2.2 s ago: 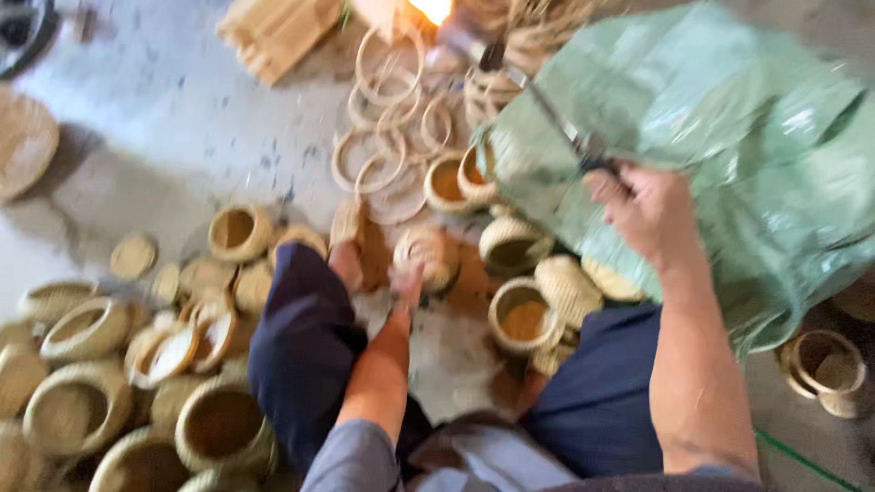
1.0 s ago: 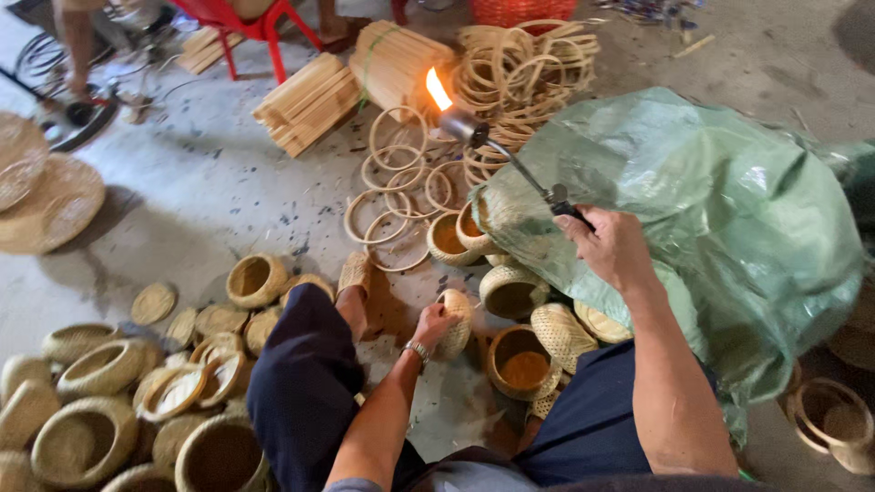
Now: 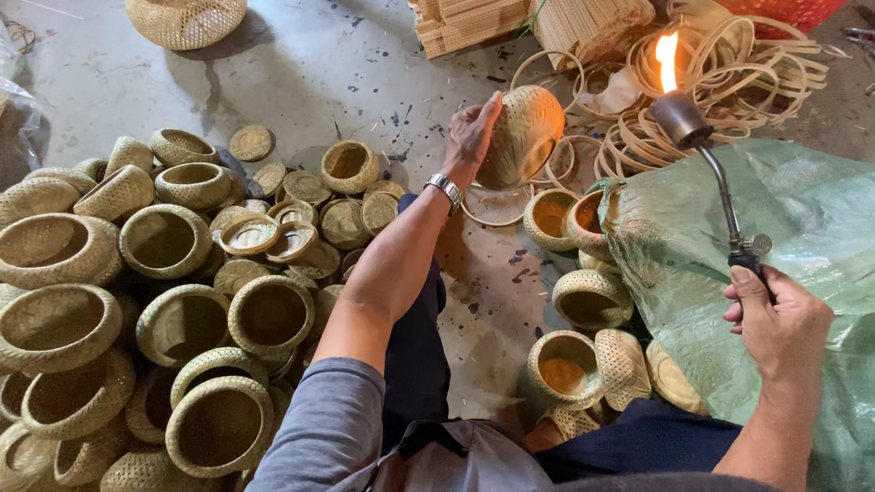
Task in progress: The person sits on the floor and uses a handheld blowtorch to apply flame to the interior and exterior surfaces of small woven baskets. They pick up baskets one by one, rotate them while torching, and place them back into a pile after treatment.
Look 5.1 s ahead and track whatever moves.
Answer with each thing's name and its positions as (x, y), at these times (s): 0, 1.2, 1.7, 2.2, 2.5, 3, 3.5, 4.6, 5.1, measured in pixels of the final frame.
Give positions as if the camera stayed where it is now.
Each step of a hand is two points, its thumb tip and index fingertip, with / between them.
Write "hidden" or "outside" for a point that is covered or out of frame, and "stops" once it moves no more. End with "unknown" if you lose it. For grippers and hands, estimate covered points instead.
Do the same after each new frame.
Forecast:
handheld gas blowtorch: (716, 169) (695, 189) (687, 186) (609, 209) (611, 206) (632, 200) (631, 201) (627, 213) (630, 196)
small round woven basket: (518, 137) (488, 134) (494, 121) (497, 123) (490, 112) (485, 104) (493, 131) (487, 113) (506, 113)
left hand: (498, 96)/(497, 125) (448, 99)/(451, 126) (449, 88)/(452, 114) (442, 88)/(458, 94) (433, 83)/(462, 80) (428, 81)/(458, 75) (452, 88)/(448, 110) (433, 86)/(462, 85) (457, 85)/(467, 98)
right hand: (737, 270)/(731, 278) (718, 277)/(718, 273) (716, 278)/(717, 273) (665, 284)/(662, 280) (669, 281)/(663, 282) (675, 276)/(667, 285) (688, 278)/(676, 283) (684, 279)/(675, 299) (683, 271)/(671, 278)

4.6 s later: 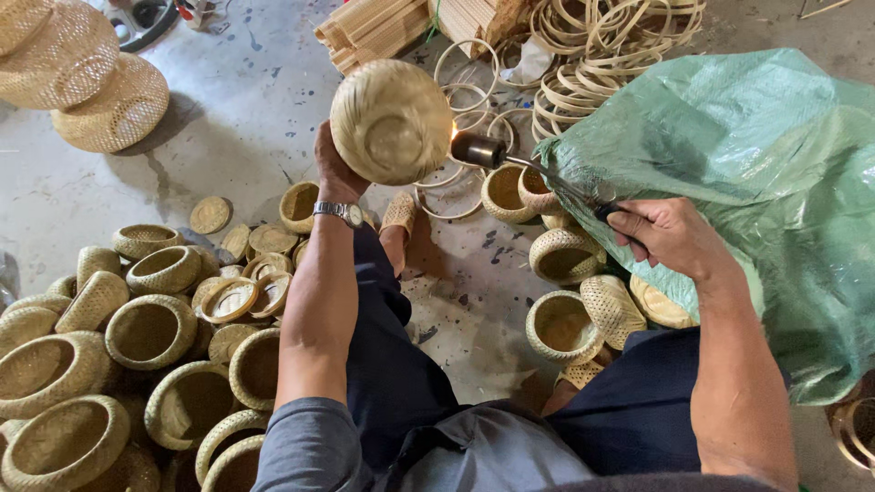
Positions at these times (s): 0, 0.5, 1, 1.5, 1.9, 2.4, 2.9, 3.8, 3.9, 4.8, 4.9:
handheld gas blowtorch: (544, 172) (539, 157) (545, 173) (542, 157) (557, 152) (537, 159) (525, 172) (533, 160) (537, 156) (506, 155) (521, 149)
small round woven basket: (391, 122) (408, 116) (420, 121) (429, 138) (416, 129) (418, 120) (397, 112) (398, 137) (407, 137) (434, 149) (436, 146)
left hand: (330, 115)/(357, 104) (352, 106)/(367, 115) (369, 114)/(383, 113) (396, 131)/(409, 131) (362, 118)/(375, 120) (398, 125)/(408, 118) (350, 111)/(363, 103) (427, 185)/(431, 160) (427, 185)/(434, 167) (443, 200)/(443, 195) (444, 199)/(447, 192)
right hand: (613, 216)/(614, 237) (607, 209)/(602, 219) (603, 218)/(606, 210) (614, 206)/(608, 211) (624, 205)/(621, 218) (604, 205)/(598, 206) (591, 215)/(588, 209) (601, 210)/(600, 212) (599, 210)/(604, 212) (569, 202)/(575, 197) (575, 198)/(584, 192)

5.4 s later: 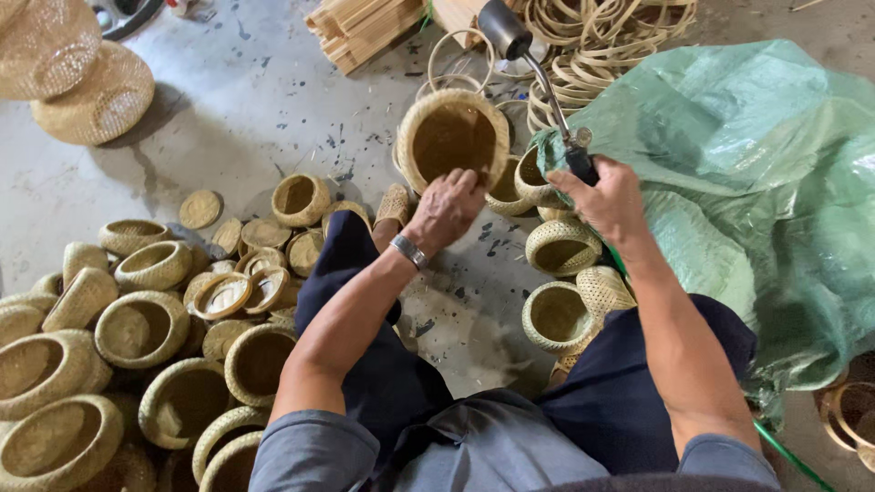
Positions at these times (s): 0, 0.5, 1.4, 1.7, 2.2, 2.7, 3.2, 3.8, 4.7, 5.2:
handheld gas blowtorch: (543, 82) (558, 73) (501, 138) (507, 138) (514, 141) (507, 152) (506, 139) (510, 133) (521, 106) (595, 68)
small round woven basket: (453, 142) (513, 174) (431, 100) (427, 96) (400, 75) (387, 66) (371, 72) (394, 102) (432, 118) (527, 158)
left hand: (472, 195)/(476, 185) (548, 238)/(546, 197) (415, 135)/(397, 113) (420, 141)/(380, 98) (420, 136)/(354, 79) (406, 139)/(334, 74) (373, 119)/(328, 85) (384, 122)/(354, 97) (399, 131)/(395, 114) (483, 182)/(482, 151)
right hand: (553, 175)/(574, 186) (560, 171)/(584, 164) (568, 194)/(572, 187) (558, 194)/(564, 186) (556, 190)/(567, 187) (564, 197)/(569, 202) (561, 188)/(566, 181) (553, 185)/(565, 185) (555, 175)/(567, 182) (567, 163)/(599, 176)

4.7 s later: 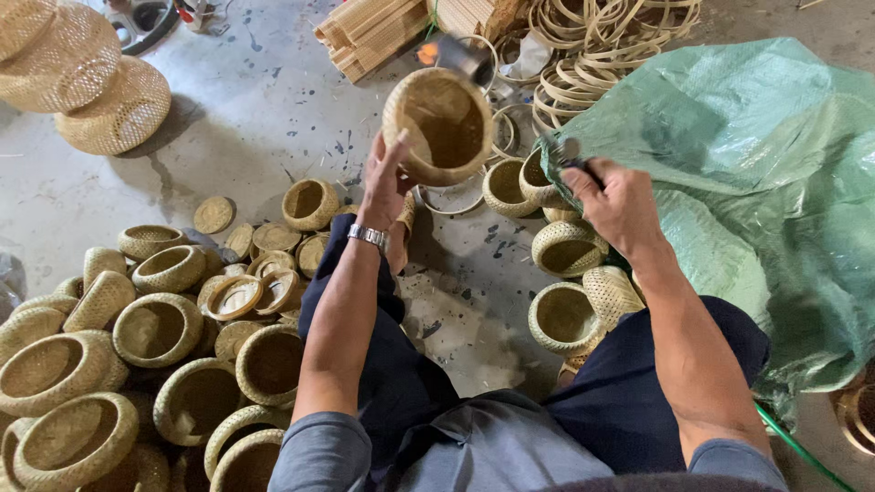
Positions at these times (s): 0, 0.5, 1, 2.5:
handheld gas blowtorch: (525, 112) (598, 74) (518, 128) (523, 147)
small round woven basket: (437, 126) (532, 163) (514, 229) (397, 85)
left hand: (405, 139)/(401, 123) (489, 187)/(487, 157) (484, 190)/(498, 192) (411, 141)/(350, 89)
right hand: (560, 179)/(572, 186) (572, 167)/(605, 180) (547, 201)/(571, 187) (575, 197)/(580, 198)

